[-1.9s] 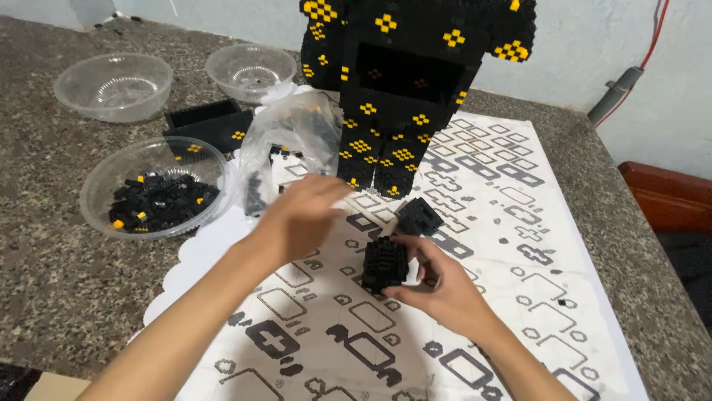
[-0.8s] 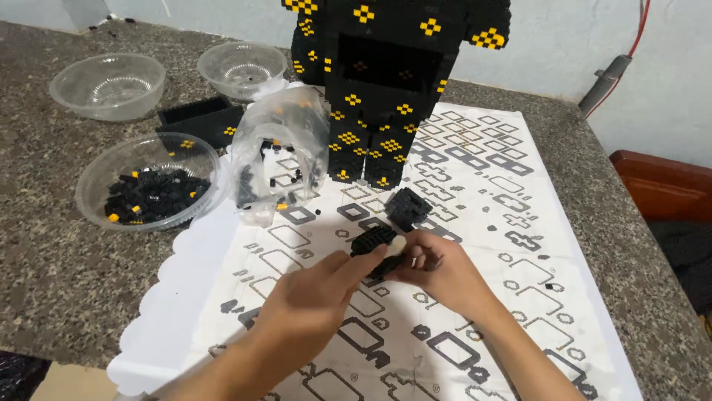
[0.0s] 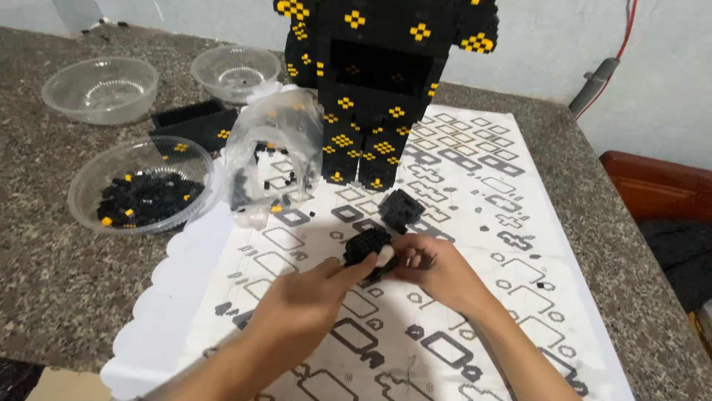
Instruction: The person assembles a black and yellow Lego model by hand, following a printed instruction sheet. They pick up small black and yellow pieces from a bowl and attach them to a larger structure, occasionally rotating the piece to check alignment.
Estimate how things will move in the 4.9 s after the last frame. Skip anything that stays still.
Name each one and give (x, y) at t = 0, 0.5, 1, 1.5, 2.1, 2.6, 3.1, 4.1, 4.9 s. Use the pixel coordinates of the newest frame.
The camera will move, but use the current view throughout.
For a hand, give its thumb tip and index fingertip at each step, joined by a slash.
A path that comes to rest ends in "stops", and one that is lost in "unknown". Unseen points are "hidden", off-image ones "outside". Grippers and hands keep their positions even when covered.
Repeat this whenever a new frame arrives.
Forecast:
small black Lego assembly with a yellow brick: (368, 250) (370, 252) (370, 255) (368, 251) (375, 232) (368, 234) (384, 230) (380, 227) (381, 244)
small white plastic hammer: (380, 260) (336, 217) (365, 226) (361, 227) (344, 206) (343, 206) (359, 226) (335, 197) (311, 177)
left hand: (315, 296)/(373, 253) (349, 262)/(343, 240) (366, 272)/(368, 227) (360, 273)/(361, 241) (352, 240)/(367, 202) (356, 224)/(362, 202) (366, 249)/(367, 209) (341, 225)/(339, 234) (304, 200)/(316, 205)
right hand: (388, 271)/(387, 257) (371, 280)/(382, 226) (371, 282)/(381, 229) (367, 275)/(375, 229) (395, 245)/(385, 216) (395, 238)/(384, 220) (401, 259)/(407, 215) (394, 252)/(398, 205) (401, 242)/(395, 215)

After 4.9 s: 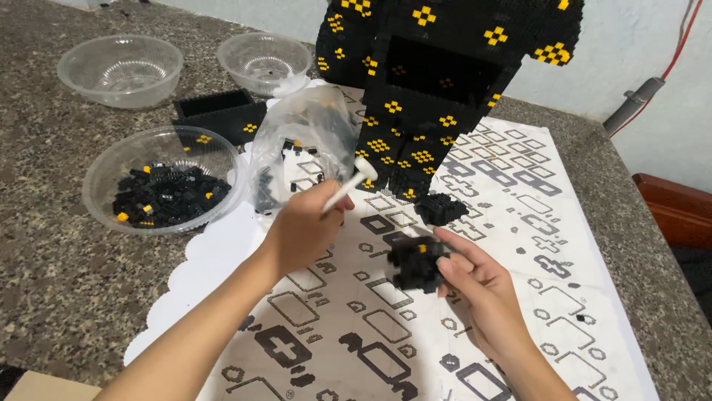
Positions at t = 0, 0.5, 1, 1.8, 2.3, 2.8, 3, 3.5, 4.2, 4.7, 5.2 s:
small black Lego assembly with a yellow brick: (418, 264) (439, 289) (441, 294) (431, 287) (427, 278) (419, 268) stops
small white plastic hammer: (348, 186) (360, 208) (353, 209) (330, 212) stops
left hand: (336, 209)/(349, 215) (343, 217)/(341, 228) (332, 215)/(335, 223) (404, 266)/(414, 245) (410, 292)/(420, 271) (403, 279)/(418, 257) (405, 278)/(417, 255) (361, 198)/(369, 203) (345, 215)/(355, 229) (396, 255)/(409, 242) (411, 282)/(420, 261)
right hand: (443, 265)/(434, 233) (457, 246)/(425, 245) (460, 250)/(429, 254) (452, 255)/(427, 254) (456, 257)/(424, 253) (423, 308)/(416, 254) (422, 300)/(415, 252) (435, 286)/(421, 258) (433, 284)/(420, 254) (427, 291)/(421, 252) (422, 291)/(413, 253)

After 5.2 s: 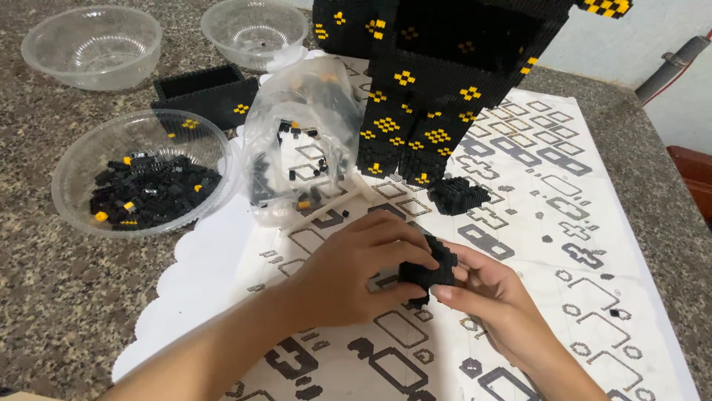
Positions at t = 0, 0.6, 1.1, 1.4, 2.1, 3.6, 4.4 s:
small black Lego assembly with a yellow brick: (431, 267) (432, 264) (437, 257) (448, 242) (430, 256) (428, 289) (434, 291)
left hand: (425, 287)/(436, 264) (421, 270)/(439, 254) (422, 272)/(436, 257) (386, 207)/(389, 202) (418, 268)/(431, 249) (414, 279)/(431, 264) (423, 282)/(440, 276)
right hand: (437, 291)/(425, 247) (440, 281)/(434, 251) (441, 285)/(440, 243) (463, 259)/(458, 232) (442, 276)/(437, 239) (435, 309)/(442, 259) (441, 315)/(452, 267)

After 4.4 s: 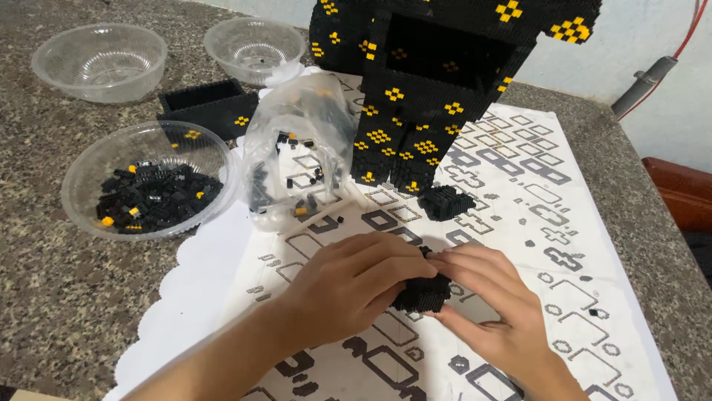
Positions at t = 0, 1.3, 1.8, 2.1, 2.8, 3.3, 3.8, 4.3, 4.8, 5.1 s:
left hand: (412, 278)/(427, 272) (410, 278)/(421, 288) (394, 280)/(419, 271) (422, 289)/(431, 270) (418, 278)/(425, 265) (394, 285)/(414, 272) (397, 291)/(420, 267) (392, 280)/(415, 272) (400, 280)/(420, 265) (399, 282)/(422, 271)
right hand: (430, 311)/(439, 267) (431, 316)/(437, 282) (433, 317)/(444, 269) (422, 318)/(450, 250) (424, 310)/(464, 236) (411, 321)/(447, 237) (406, 319)/(446, 236) (408, 317)/(451, 238) (426, 311)/(433, 273) (431, 309)/(434, 279)

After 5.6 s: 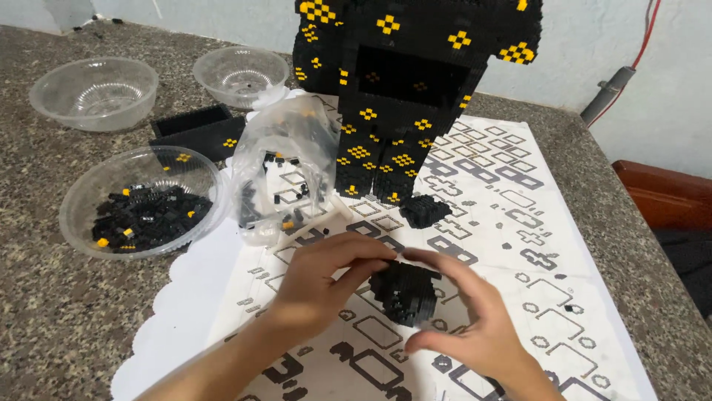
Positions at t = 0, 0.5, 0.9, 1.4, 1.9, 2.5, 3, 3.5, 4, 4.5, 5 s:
left hand: (380, 262)/(393, 253) (390, 292)/(402, 272) (394, 297)/(406, 277) (394, 300)/(410, 288) (386, 291)/(396, 264) (389, 315)/(420, 269) (393, 319)/(410, 268) (401, 324)/(411, 276) (399, 325)/(413, 289) (398, 329)/(411, 293) (402, 338)/(404, 240)
right hand: (400, 342)/(407, 256) (399, 328)/(412, 269) (399, 324)/(413, 273) (408, 316)/(420, 283) (409, 334)/(441, 251) (401, 329)/(425, 272) (410, 332)/(425, 270) (416, 332)/(448, 279) (420, 338)/(452, 286) (425, 342)/(473, 274) (436, 322)/(477, 250)

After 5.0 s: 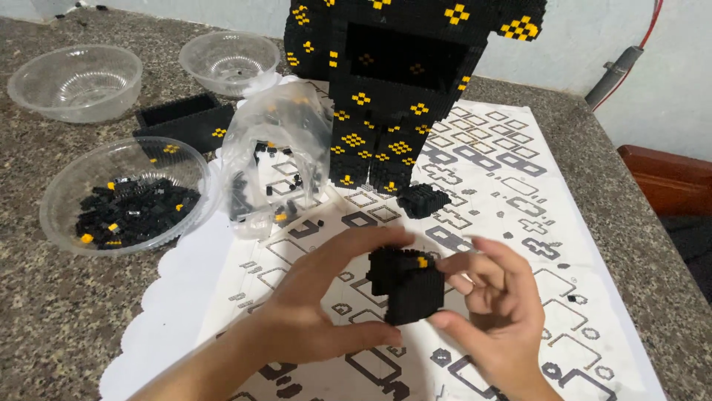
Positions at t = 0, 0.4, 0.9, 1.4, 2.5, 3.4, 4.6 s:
small black Lego assembly with a yellow brick: (407, 285) (404, 279) (406, 286) (398, 294) (412, 264) (411, 270) (390, 288)
left hand: (396, 336)/(398, 232) (393, 314)/(392, 237) (388, 321)/(399, 244) (388, 298)/(394, 262) (397, 293)/(397, 223) (403, 296)/(415, 232) (402, 318)/(402, 259)
right hand: (434, 316)/(476, 241) (440, 308)/(468, 253) (442, 317)/(460, 254) (414, 322)/(415, 258) (445, 259)/(406, 256) (443, 249)/(405, 270) (416, 309)/(434, 256)

